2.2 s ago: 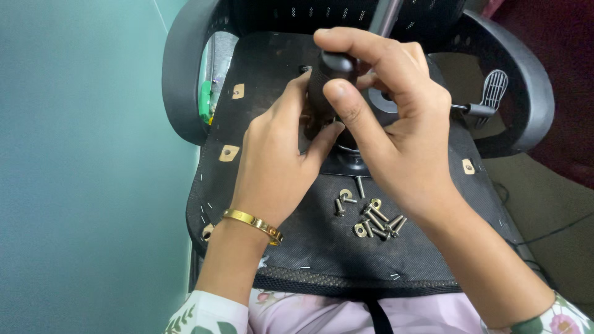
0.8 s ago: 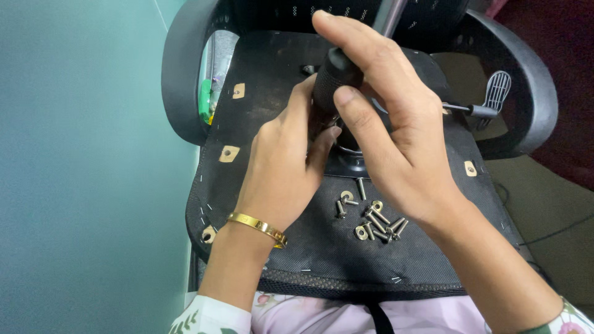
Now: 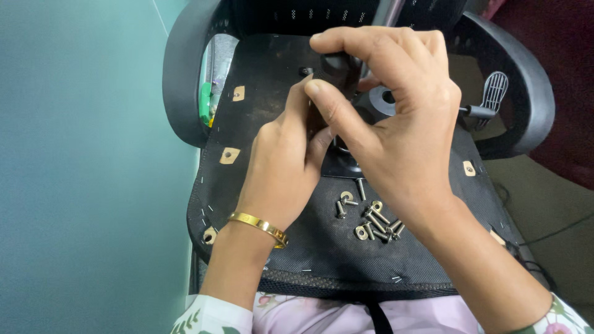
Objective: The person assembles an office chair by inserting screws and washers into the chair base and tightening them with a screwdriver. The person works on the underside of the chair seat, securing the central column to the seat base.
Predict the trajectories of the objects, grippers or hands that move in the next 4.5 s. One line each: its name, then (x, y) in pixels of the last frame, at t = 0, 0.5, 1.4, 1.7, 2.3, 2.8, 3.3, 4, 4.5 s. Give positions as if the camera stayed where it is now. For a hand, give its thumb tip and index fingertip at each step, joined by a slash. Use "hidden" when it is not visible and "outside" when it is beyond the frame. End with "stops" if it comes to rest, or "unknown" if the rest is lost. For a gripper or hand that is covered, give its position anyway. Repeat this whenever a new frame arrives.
left hand: (329, 125)/(315, 73) (330, 126)/(317, 74) (325, 127)/(315, 84) (325, 128)/(315, 97) (326, 128)/(323, 97) (328, 131)/(322, 108) (326, 129)/(322, 101) (325, 130)/(321, 105) (328, 131)/(321, 109)
right hand: (317, 86)/(326, 50) (336, 89)/(324, 41) (329, 89)/(326, 23) (310, 89)/(340, 36) (339, 92)/(331, 21) (314, 86)/(328, 27) (341, 96)/(340, 27) (313, 89)/(340, 21) (317, 83)/(317, 37)

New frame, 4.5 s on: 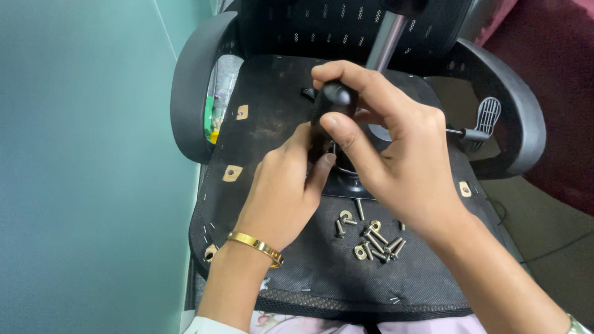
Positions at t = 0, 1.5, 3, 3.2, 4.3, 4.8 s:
black-handled screwdriver: (329, 111) (337, 103) (320, 107) (324, 105) (325, 112) (330, 115)
left hand: (330, 154)/(324, 133) (330, 153)/(311, 105) (344, 108)/(321, 105) (353, 99)/(338, 104) (345, 108)/(338, 122) (346, 123)/(339, 113)
right hand: (322, 114)/(323, 73) (310, 93)/(347, 66) (322, 114)/(327, 71) (309, 118)/(338, 71) (314, 123)/(328, 81) (325, 124)/(335, 82)

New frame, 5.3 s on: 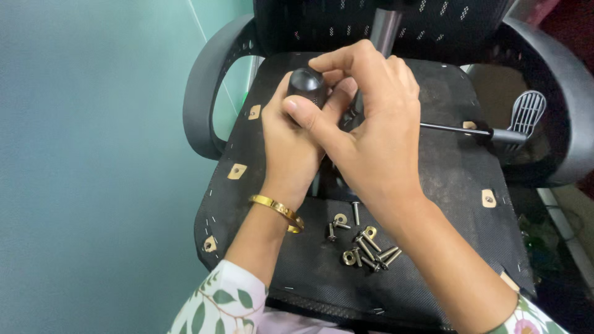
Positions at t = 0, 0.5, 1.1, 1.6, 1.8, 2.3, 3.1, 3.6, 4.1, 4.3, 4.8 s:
black-handled screwdriver: (308, 95) (309, 94) (294, 104) (308, 102) (309, 99) (295, 90) (298, 98) (275, 96) (287, 96) (294, 99) (297, 96)
left hand: (349, 89)/(332, 82) (342, 111)/(334, 101) (331, 110)/(323, 109) (340, 123)/(329, 114) (335, 124)/(329, 121) (327, 84)/(315, 100) (327, 108)/(322, 106) (309, 89)/(307, 99) (310, 99)/(315, 96) (320, 108)/(322, 101) (325, 93)/(322, 128)
right hand: (288, 103)/(323, 74) (288, 106)/(302, 67) (280, 120)/(287, 74) (281, 108)/(307, 67) (293, 112)/(283, 60) (269, 100)/(296, 66) (266, 106)/(293, 72) (269, 113)/(255, 76) (251, 103)/(266, 67) (258, 107)/(276, 71) (271, 107)/(290, 70)

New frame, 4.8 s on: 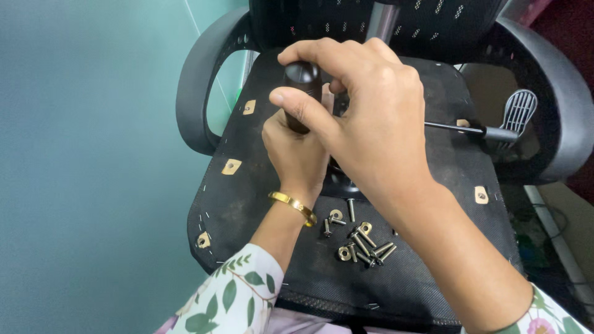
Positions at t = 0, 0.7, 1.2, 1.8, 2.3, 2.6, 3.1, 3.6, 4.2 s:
black-handled screwdriver: (303, 93) (319, 92) (300, 94) (302, 96) (295, 108) (293, 106) (300, 97) (290, 94) (306, 102)
left hand: (331, 90)/(327, 126) (332, 132)/(332, 129) (336, 93)/(313, 87) (325, 103)/(325, 107) (317, 110)/(307, 89) (328, 89)/(328, 101) (323, 109)/(324, 109) (323, 93)/(317, 95) (335, 109)/(332, 116)
right hand: (278, 103)/(298, 66) (285, 87)/(307, 66) (278, 105)/(283, 62) (263, 104)/(290, 64) (274, 85)/(269, 61) (274, 89)/(273, 70) (286, 105)/(278, 51) (267, 106)/(267, 58) (276, 112)/(300, 75)

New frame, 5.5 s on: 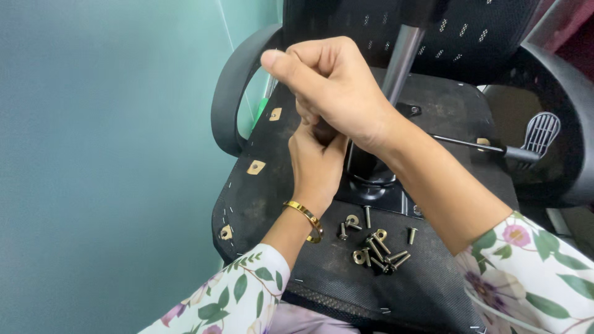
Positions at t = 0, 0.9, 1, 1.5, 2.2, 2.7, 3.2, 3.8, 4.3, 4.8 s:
black-handled screwdriver: (321, 126) (305, 133) (308, 130) (307, 125) (315, 115) (325, 114) (323, 111) (316, 120) (315, 116) (329, 110)
left hand: (347, 123)/(338, 134) (332, 139)/(327, 136) (334, 134)/(327, 140) (333, 132)/(328, 133) (340, 137)/(328, 136) (347, 137)/(333, 138) (344, 136)/(332, 144) (337, 146)/(318, 149) (332, 144)/(322, 143) (363, 138)/(336, 146)
right hand: (269, 56)/(310, 99) (250, 100)/(292, 127) (258, 75)/(294, 110) (272, 50)/(293, 96) (282, 49)/(303, 88) (294, 45)/(325, 88) (307, 33)/(311, 84) (300, 34)/(309, 93) (326, 24)/(312, 82) (297, 25)/(322, 65)

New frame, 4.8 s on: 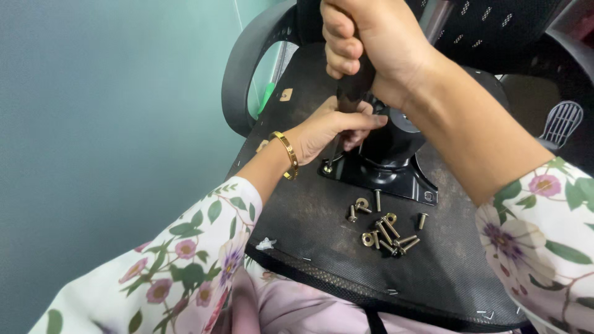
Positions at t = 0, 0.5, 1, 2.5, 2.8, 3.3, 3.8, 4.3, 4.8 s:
black-handled screwdriver: (353, 87) (341, 86) (350, 89) (437, 149) (552, 182) (571, 179) (564, 196) (571, 198) (582, 199)
short silver screw: (422, 221) (422, 221) (422, 221) (422, 221) (422, 221) (422, 221) (422, 221) (422, 221) (443, 212)
left hand: (384, 120)/(355, 127) (367, 106)/(356, 107) (372, 122)/(338, 121) (264, 61)/(288, 79) (300, 58)/(314, 84) (338, 82)/(340, 108) (414, 230)/(412, 203) (424, 223)/(431, 207) (453, 222)/(447, 206)
right hand: outside/(351, 37) outside/(331, 29) (310, 11)/(340, 57) (542, 58)/(518, 143) outside (586, 139)/(582, 158) outside/(567, 182) outside/(581, 191) outside/(588, 204)

